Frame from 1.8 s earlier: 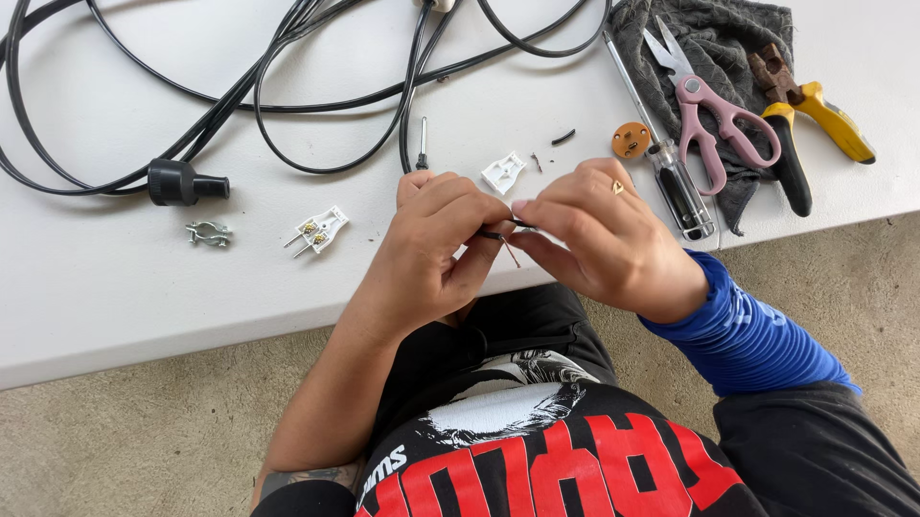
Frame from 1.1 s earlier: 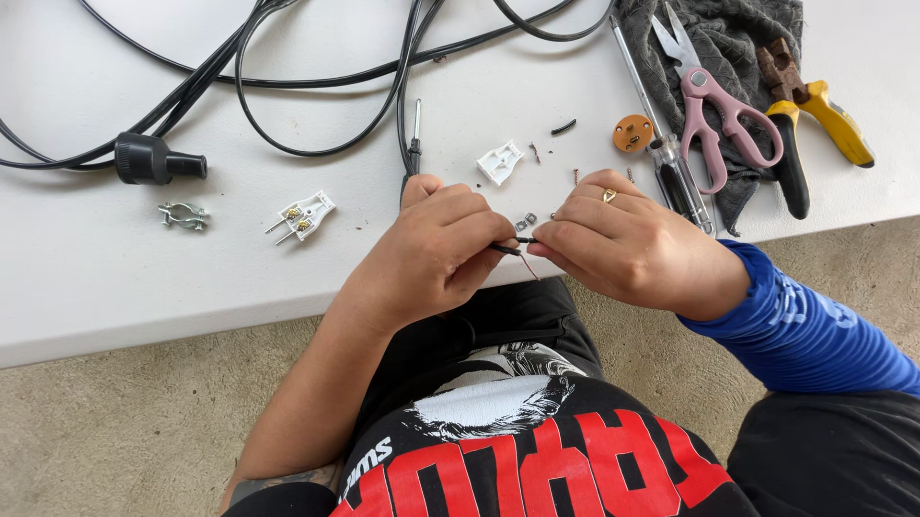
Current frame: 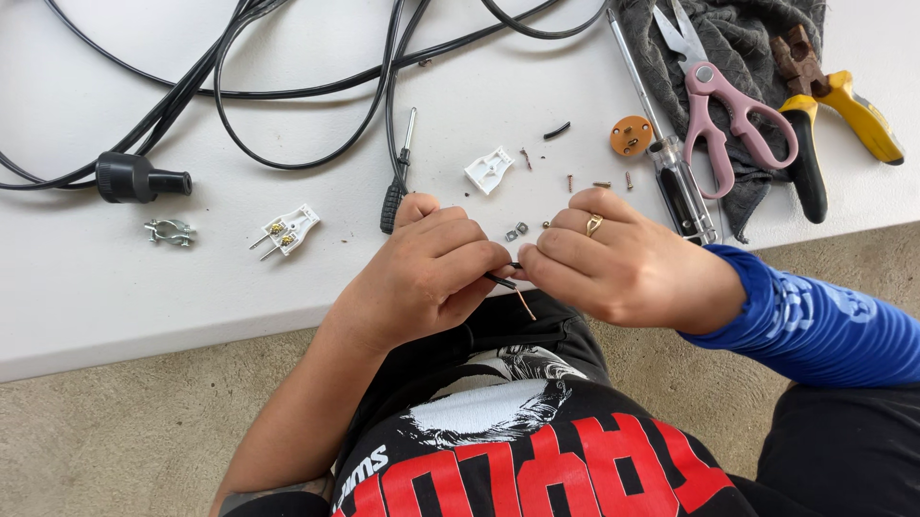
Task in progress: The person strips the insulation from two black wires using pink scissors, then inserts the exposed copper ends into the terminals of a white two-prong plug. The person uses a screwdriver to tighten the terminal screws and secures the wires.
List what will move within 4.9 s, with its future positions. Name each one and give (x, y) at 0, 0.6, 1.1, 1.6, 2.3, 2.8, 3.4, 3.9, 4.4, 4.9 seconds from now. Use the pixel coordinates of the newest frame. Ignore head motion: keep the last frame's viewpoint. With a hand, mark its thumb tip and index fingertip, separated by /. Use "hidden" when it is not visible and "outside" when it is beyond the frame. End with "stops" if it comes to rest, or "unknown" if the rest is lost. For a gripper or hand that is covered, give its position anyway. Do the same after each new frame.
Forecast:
left hand: (497, 282)/(499, 270) (499, 285)/(500, 279) (499, 292)/(502, 280) (500, 289)/(501, 275) (499, 284)/(492, 278) (494, 285)/(497, 276) (493, 267)/(487, 265) (495, 267)/(486, 265) (515, 278)/(501, 263) (513, 271)/(503, 266)
right hand: (552, 273)/(526, 246) (565, 283)/(543, 260) (564, 286)/(547, 266) (546, 315)/(527, 246) (542, 293)/(546, 266) (530, 315)/(517, 262) (526, 287)/(528, 265) (537, 278)/(553, 255) (512, 276)/(526, 258) (542, 277)/(532, 268)

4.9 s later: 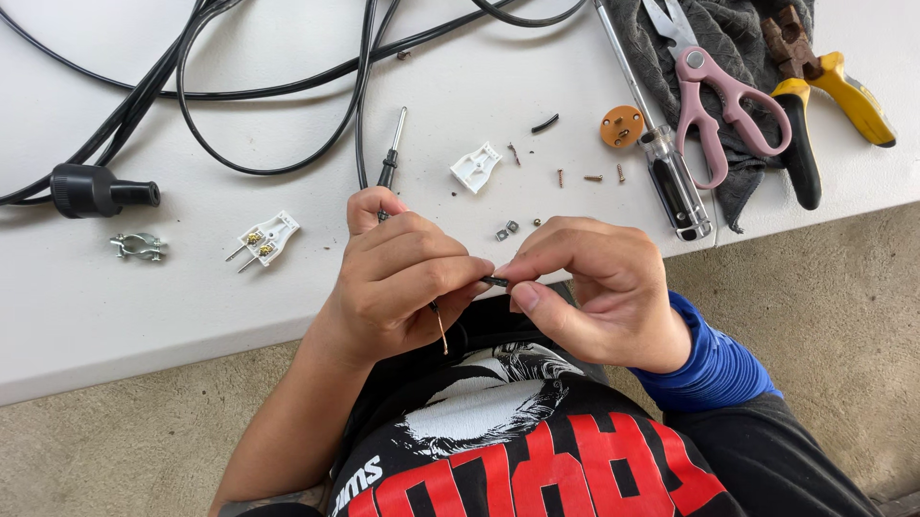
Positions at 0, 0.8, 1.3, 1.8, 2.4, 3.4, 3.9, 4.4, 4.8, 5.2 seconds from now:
black two-wire power cord: (484, 279) (488, 274) (486, 277) (490, 274) (485, 278) (475, 270) (492, 276) (493, 275) (469, 259) (443, 245)
left hand: (491, 280)/(480, 275) (492, 278)/(478, 276) (486, 273)/(475, 275) (490, 275)/(481, 274) (490, 275)/(474, 278) (483, 270)/(475, 265) (486, 282)/(484, 276) (485, 282)/(483, 279) (461, 255)/(463, 252) (437, 241)/(437, 241)
right hand: (522, 285)/(511, 276) (521, 271)/(509, 272) (515, 282)/(515, 265) (523, 269)/(524, 262) (513, 274)/(508, 264) (509, 288)/(494, 255) (547, 288)/(512, 253) (544, 287)/(523, 257) (628, 220)/(662, 152) (727, 140)/(746, 122)

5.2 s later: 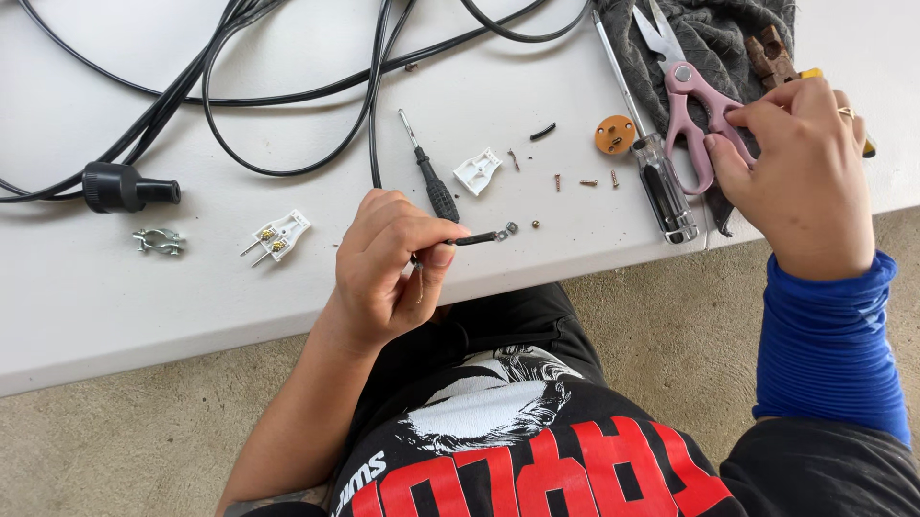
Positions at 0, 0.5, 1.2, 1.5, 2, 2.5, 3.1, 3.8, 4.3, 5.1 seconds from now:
black two-wire power cord: (460, 241) (448, 239) (440, 240) (443, 241) (455, 244) (458, 244) (464, 244) (495, 246) (471, 252) (485, 252)
pink-handled scissors: (693, 90) (691, 93) (523, 287) (520, 288) (524, 284) (526, 285) (527, 284) (539, 290) (683, 186) (686, 126)
left hand: (455, 238)/(454, 238) (449, 233)/(455, 219) (450, 236)/(450, 233) (462, 237)/(453, 246) (478, 247)/(454, 256) (478, 244)/(460, 250) (478, 243)/(472, 245) (493, 253)/(485, 253) (478, 248)/(479, 250) (486, 260)/(495, 246)
right hand: (724, 148)/(741, 130) (689, 158)/(739, 125) (526, 388)/(551, 290) (523, 388)/(553, 294) (522, 385)/(555, 288) (522, 371)/(554, 296) (524, 362)/(555, 307) (540, 352)/(545, 346) (679, 256)/(706, 247) (525, 279)/(505, 237)

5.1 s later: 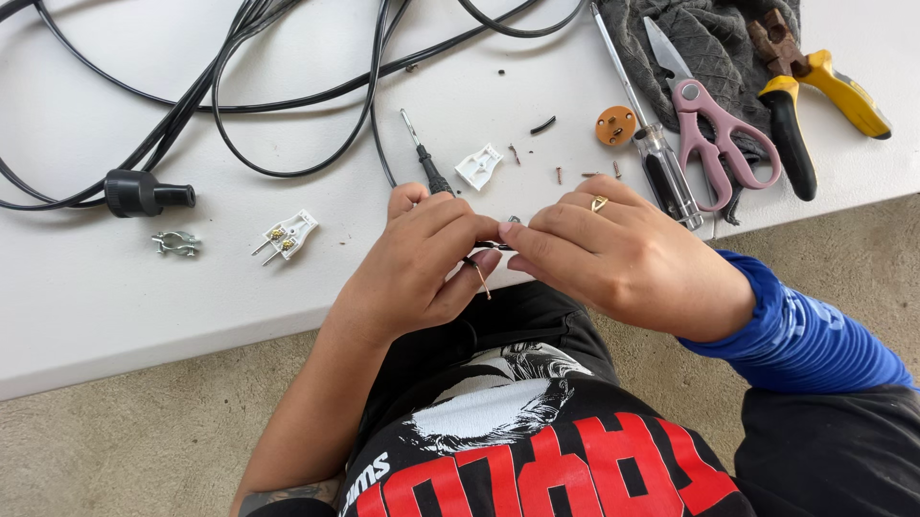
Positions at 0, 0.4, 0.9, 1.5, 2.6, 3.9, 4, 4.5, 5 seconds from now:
black two-wire power cord: (489, 246) (504, 255) (505, 265) (504, 258) (497, 252) (487, 258) (486, 260) (482, 268) (481, 272)
left hand: (491, 254)/(499, 240) (492, 267)/(495, 260) (496, 278)/(496, 272) (493, 271)/(495, 263) (498, 251)/(485, 254) (491, 253)/(482, 256) (488, 253)/(482, 256) (487, 261)/(481, 262) (494, 271)/(481, 269)
right hand: (529, 273)/(508, 230) (540, 268)/(519, 239) (548, 280)/(527, 253) (532, 269)/(528, 243) (509, 260)/(526, 239) (500, 262)/(507, 250) (498, 265)/(504, 253) (489, 275)/(496, 263) (488, 277)/(496, 266)

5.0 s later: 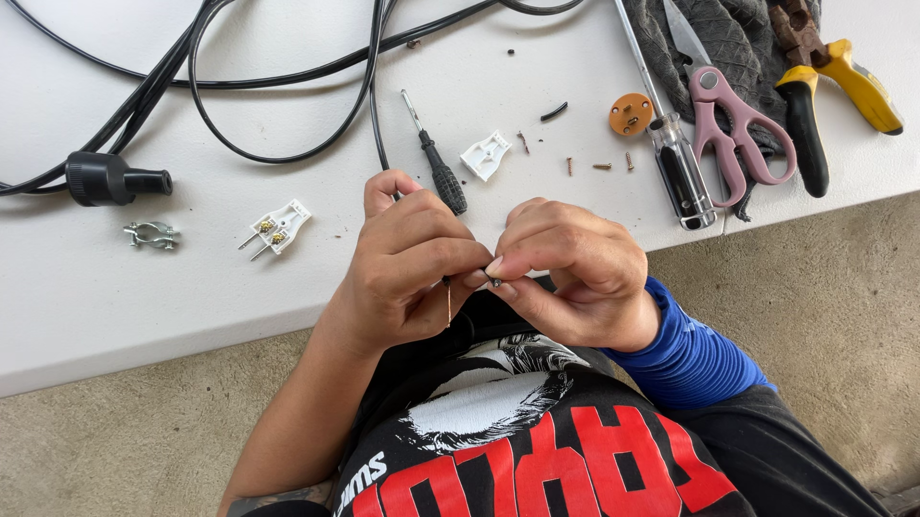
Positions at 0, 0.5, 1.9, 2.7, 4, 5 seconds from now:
black two-wire power cord: (486, 273) (488, 274) (441, 232) (493, 235) (462, 250) (494, 249)
pink-handled scissors: (716, 99) (716, 99) (547, 286) (550, 282) (582, 281) (762, 79)
left hand: (498, 271)/(485, 270) (488, 267)/(483, 269) (453, 231)/(451, 228) (492, 238)/(484, 245) (474, 248)/(480, 247) (493, 256)/(489, 254)
right hand: (493, 279)/(502, 269) (492, 279)/(502, 267) (530, 346)/(570, 273) (544, 341)/(566, 323) (586, 355)/(556, 313) (538, 283)/(520, 239)

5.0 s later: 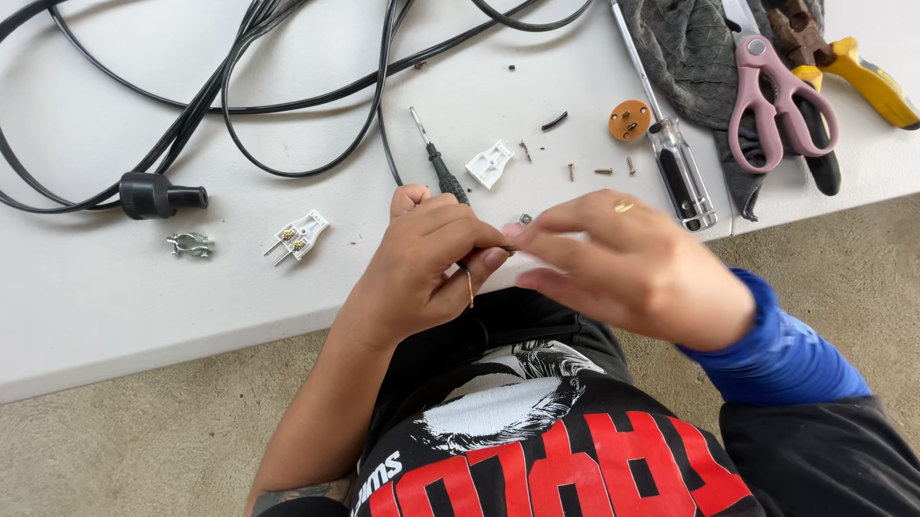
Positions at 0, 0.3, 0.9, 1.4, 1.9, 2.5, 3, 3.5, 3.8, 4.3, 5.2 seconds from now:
black two-wire power cord: (500, 248) (504, 241) (506, 245) (507, 242) (504, 241) (506, 251) (505, 246) (486, 231) (473, 220) (456, 201) (479, 223)
pink-handled scissors: (763, 69) (763, 69) (763, 69) (763, 69) (763, 69) (763, 69) (763, 69) (771, 70) (766, 69) (786, 152) (551, 279)
left hand: (500, 256)/(496, 253) (497, 252)/(499, 244) (492, 259)/(506, 249) (494, 257)/(506, 246) (504, 255)/(504, 242) (503, 259)/(501, 257) (497, 260)/(500, 250) (483, 243)/(488, 234) (472, 225)/(470, 221) (453, 209)/(454, 203) (477, 229)/(472, 232)
right hand: (544, 281)/(525, 237) (522, 251)/(517, 227) (529, 254)/(536, 237) (525, 252)/(532, 243) (532, 254)/(534, 232) (530, 262)/(540, 251) (530, 258)/(538, 236) (763, 143)/(815, 119) (766, 135)/(817, 124) (744, 254)/(723, 222) (562, 334)/(561, 318)

